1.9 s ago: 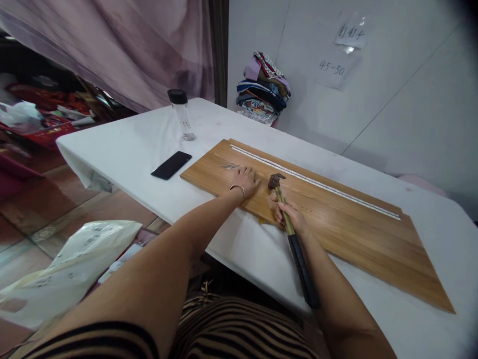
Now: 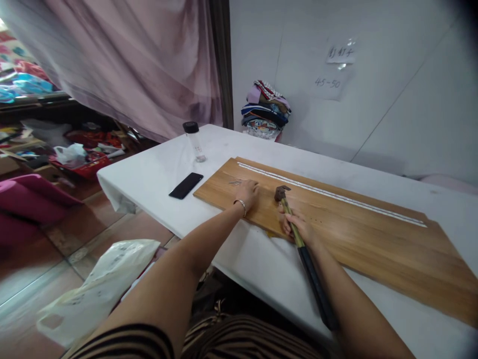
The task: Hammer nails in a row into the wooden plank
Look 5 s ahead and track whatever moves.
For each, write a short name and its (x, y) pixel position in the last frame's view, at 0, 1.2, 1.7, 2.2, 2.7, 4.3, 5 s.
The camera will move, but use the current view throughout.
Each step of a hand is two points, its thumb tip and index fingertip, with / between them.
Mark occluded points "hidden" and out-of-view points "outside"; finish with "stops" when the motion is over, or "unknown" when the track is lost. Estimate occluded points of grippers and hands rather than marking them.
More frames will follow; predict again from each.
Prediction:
small metal nail: hidden hidden (268, 187) (283, 198) (285, 199) hidden (280, 205)
left hand: (255, 187)/(258, 185) (243, 178)/(244, 178) (262, 189)/(264, 191) (274, 198)/(276, 201) (275, 199)/(275, 202) unknown
right hand: (283, 214)/(280, 213) (292, 209)/(284, 209) (292, 208)/(285, 207) (292, 205)/(286, 206) (292, 205)/(285, 205) (292, 205)/(285, 206) (291, 211)/(284, 209)

